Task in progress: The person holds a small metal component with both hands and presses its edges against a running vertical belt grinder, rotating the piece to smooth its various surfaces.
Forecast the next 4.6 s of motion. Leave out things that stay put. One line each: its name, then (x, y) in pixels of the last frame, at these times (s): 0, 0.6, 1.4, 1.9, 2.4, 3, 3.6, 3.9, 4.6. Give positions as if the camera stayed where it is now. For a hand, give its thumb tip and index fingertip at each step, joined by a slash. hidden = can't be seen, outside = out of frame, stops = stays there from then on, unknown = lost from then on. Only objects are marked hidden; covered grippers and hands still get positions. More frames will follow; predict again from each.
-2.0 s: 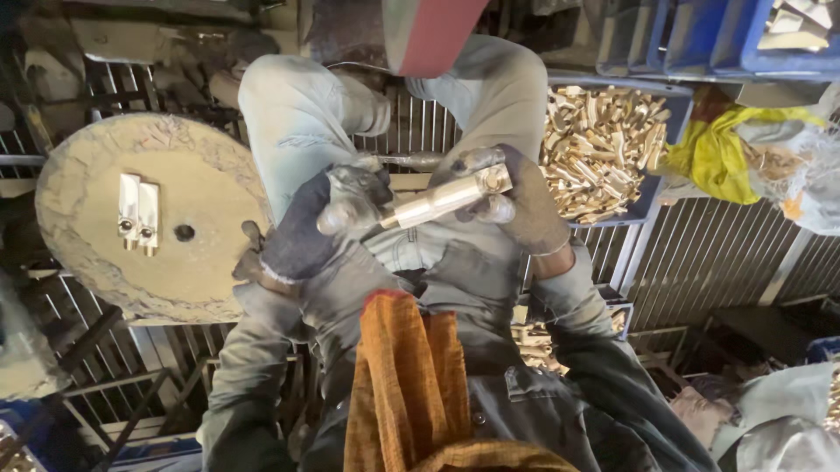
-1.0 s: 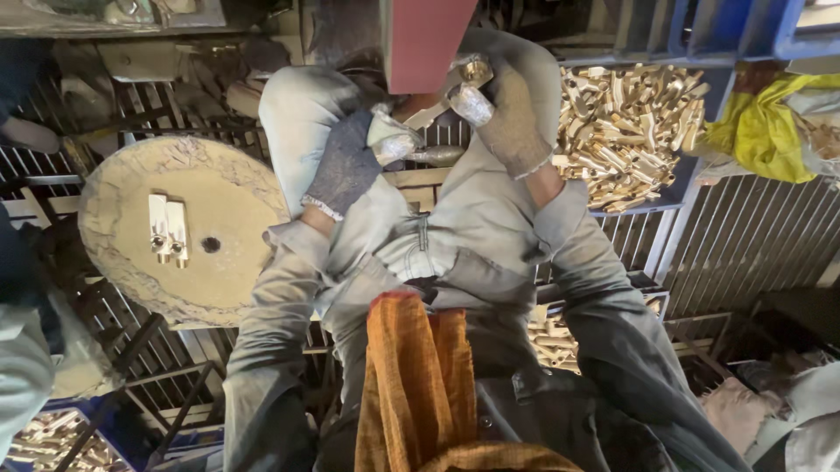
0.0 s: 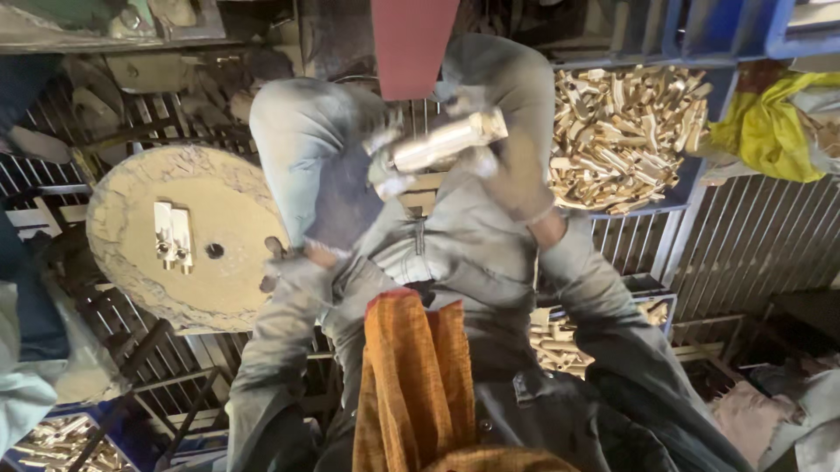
brass faucet body: (446, 142) (424, 225) (420, 192) (417, 111) (416, 110) (421, 131) (433, 197) (428, 134) (430, 108)
left hand: (410, 179)/(393, 134) (388, 223)/(389, 210) (378, 224)/(364, 180) (374, 132)/(367, 112) (369, 115)/(366, 105) (361, 144)/(362, 116) (383, 218)/(375, 179) (380, 155)/(375, 143) (375, 121)/(375, 110)
right hand: (459, 150)/(456, 112) (431, 220)/(432, 200) (445, 211)/(451, 161) (432, 118)/(447, 73) (434, 93)/(449, 93) (438, 147)/(450, 95) (459, 219)/(461, 169) (443, 150)/(450, 113) (434, 111)/(438, 87)

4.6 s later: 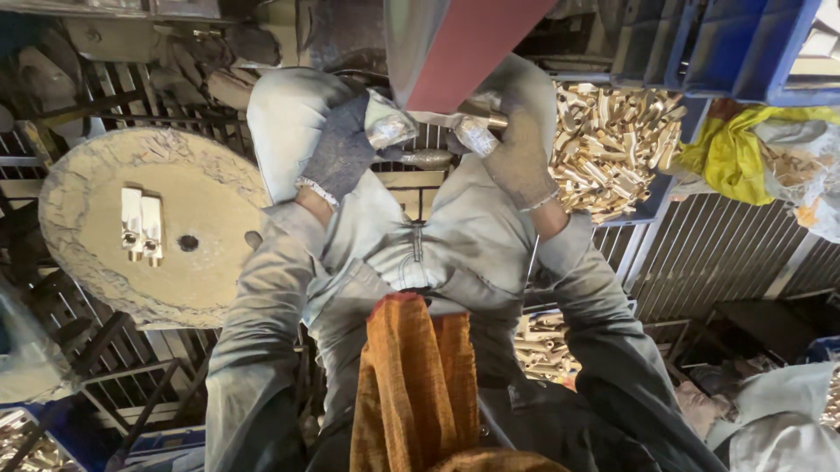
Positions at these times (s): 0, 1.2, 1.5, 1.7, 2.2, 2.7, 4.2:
brass faucet body: (449, 115) (418, 183) (412, 237) (426, 226) (418, 154) (418, 131) (417, 172)
left hand: (391, 122)/(391, 111) (365, 170)/(376, 148) (331, 138)/(339, 110) (357, 164)/(360, 138) (392, 135)/(395, 114) (397, 117)/(399, 100) (424, 201)/(422, 153)
right hand: (456, 120)/(460, 95) (433, 225)/(443, 178) (422, 293)/(410, 245) (422, 292)/(413, 240) (418, 190)/(407, 173) (416, 140)/(404, 135) (407, 215)/(410, 179)

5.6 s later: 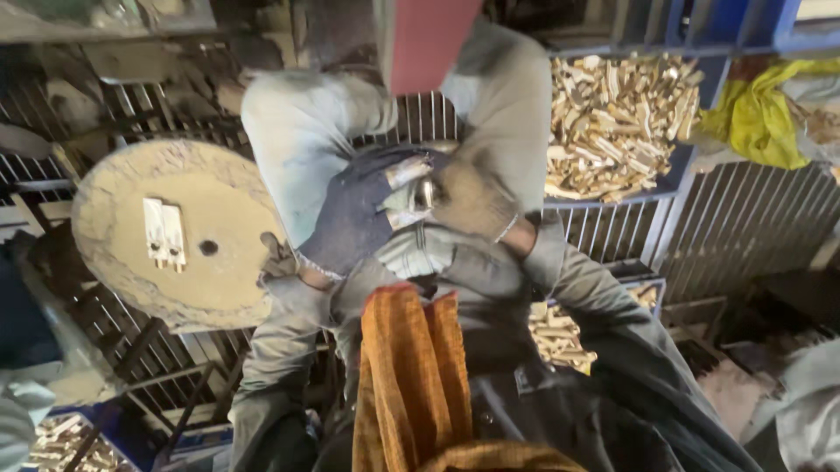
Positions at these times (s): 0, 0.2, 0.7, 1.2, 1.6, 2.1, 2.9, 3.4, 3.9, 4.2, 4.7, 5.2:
brass faucet body: (424, 194) (437, 211) (464, 217) (416, 223) (424, 220) (436, 185) (421, 116) (418, 115) (415, 111) (414, 120) (418, 116) (427, 200)
left hand: (420, 210)/(419, 161) (434, 233)/(438, 184) (381, 219)/(399, 207) (370, 240)/(367, 201) (393, 239)/(388, 187) (396, 180)/(406, 152) (389, 102)/(403, 93) (399, 114)/(397, 91) (406, 149)/(395, 104) (390, 126)/(396, 102) (381, 122)/(398, 113) (394, 228)/(393, 197)
right hand: (413, 203)/(409, 188) (418, 172)/(408, 163) (440, 240)/(408, 193) (463, 239)/(437, 212) (451, 247)/(454, 207) (454, 238)/(485, 212) (414, 146)/(446, 145) (412, 148)/(440, 140) (404, 148)/(438, 145) (412, 155)/(438, 136) (416, 154)/(448, 147) (463, 226)/(471, 178)

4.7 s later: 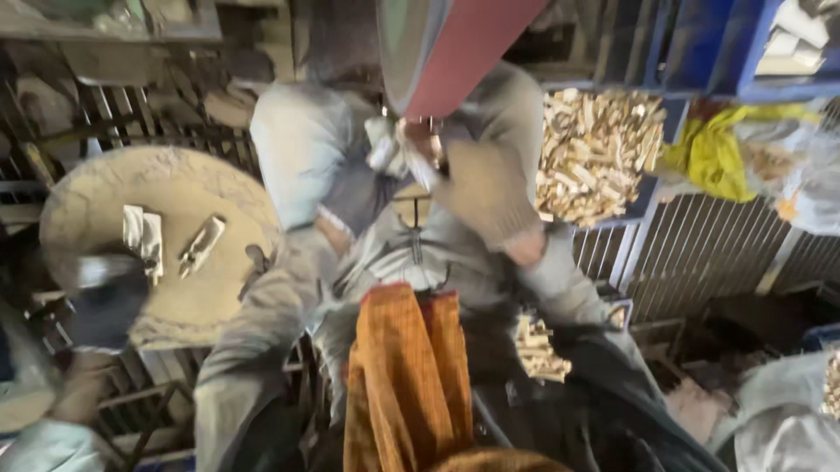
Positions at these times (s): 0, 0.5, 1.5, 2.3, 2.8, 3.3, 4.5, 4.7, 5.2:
brass faucet body: (421, 142) (430, 218) (453, 232) (610, 183) hidden hidden hidden hidden hidden
left hand: (385, 146)/(400, 139) (398, 243)/(398, 213) (424, 245)/(430, 219) (380, 262)/(389, 229) (181, 268)/(143, 252) (123, 293)/(82, 296) (170, 268)/(145, 275) (163, 264)/(143, 273) (177, 280)/(178, 269)
right hand: (421, 175)/(449, 171) (464, 242)/(471, 199) (473, 272)/(489, 232) (559, 213)/(579, 188) (680, 103)/(701, 83) (686, 87)/(702, 70) (463, 190)/(474, 171) stops

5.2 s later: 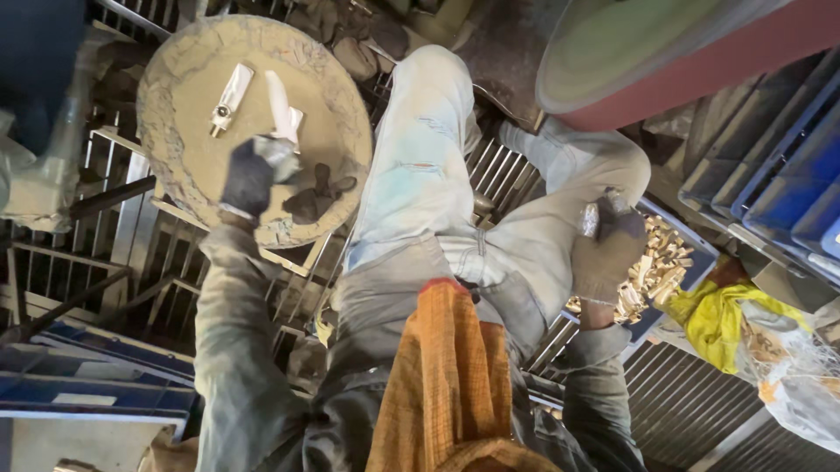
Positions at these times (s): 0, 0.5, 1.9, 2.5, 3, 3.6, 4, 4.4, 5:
brass faucet body: (278, 108) (482, 259) (542, 186) (551, 157) (548, 152) (561, 231) (499, 261) (509, 228) (531, 175)
left hand: (282, 152)/(286, 144) (477, 242)/(490, 222) (546, 203)/(541, 177) (551, 163)/(547, 154) (548, 154)/(547, 150) (528, 262)/(539, 233) (494, 234)/(499, 221) (509, 205)/(513, 189) (526, 169)/(522, 151)
right hand: (589, 211)/(604, 205) (526, 270)/(514, 228) (592, 195)/(617, 167) (598, 152)/(623, 130) (610, 129)/(604, 131) (609, 241)/(579, 219) (524, 258)/(525, 223) (551, 249)/(568, 217) (574, 190)/(598, 165)

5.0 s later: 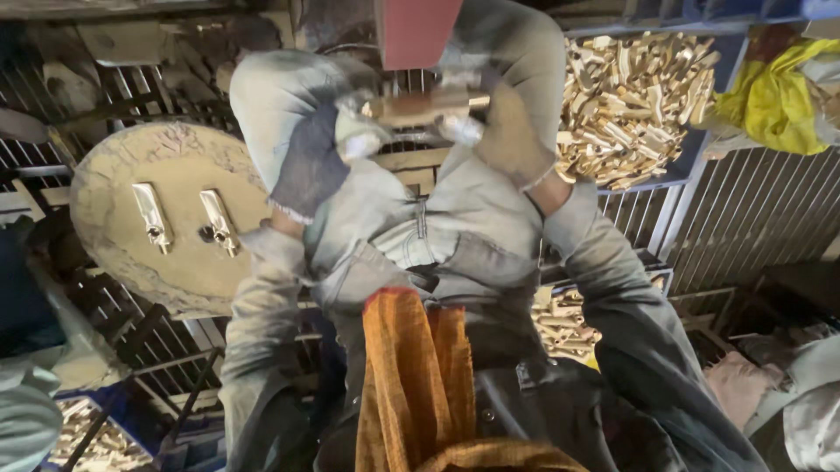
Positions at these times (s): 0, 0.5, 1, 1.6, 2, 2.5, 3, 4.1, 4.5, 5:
brass faucet body: (423, 106) (421, 80) (426, 74) (443, 194) (434, 136) (430, 81) (425, 73) (438, 124) (425, 81) (422, 78)
left hand: (375, 136)/(365, 116) (371, 96)/(368, 89) (366, 83)/(370, 77) (385, 204)/(373, 156) (383, 158)/(373, 136) (377, 96)/(367, 84) (375, 90)/(376, 85) (385, 146)/(376, 129) (376, 102)/(375, 85) (376, 89)/(379, 79)
right hand: (436, 126)/(450, 80) (433, 82)/(451, 56) (432, 59)/(442, 50) (467, 208)/(468, 154) (449, 157)/(463, 109) (447, 83)/(459, 57) (449, 71)/(458, 47) (459, 144)/(470, 98) (439, 86)/(451, 52) (440, 74)/(448, 59)

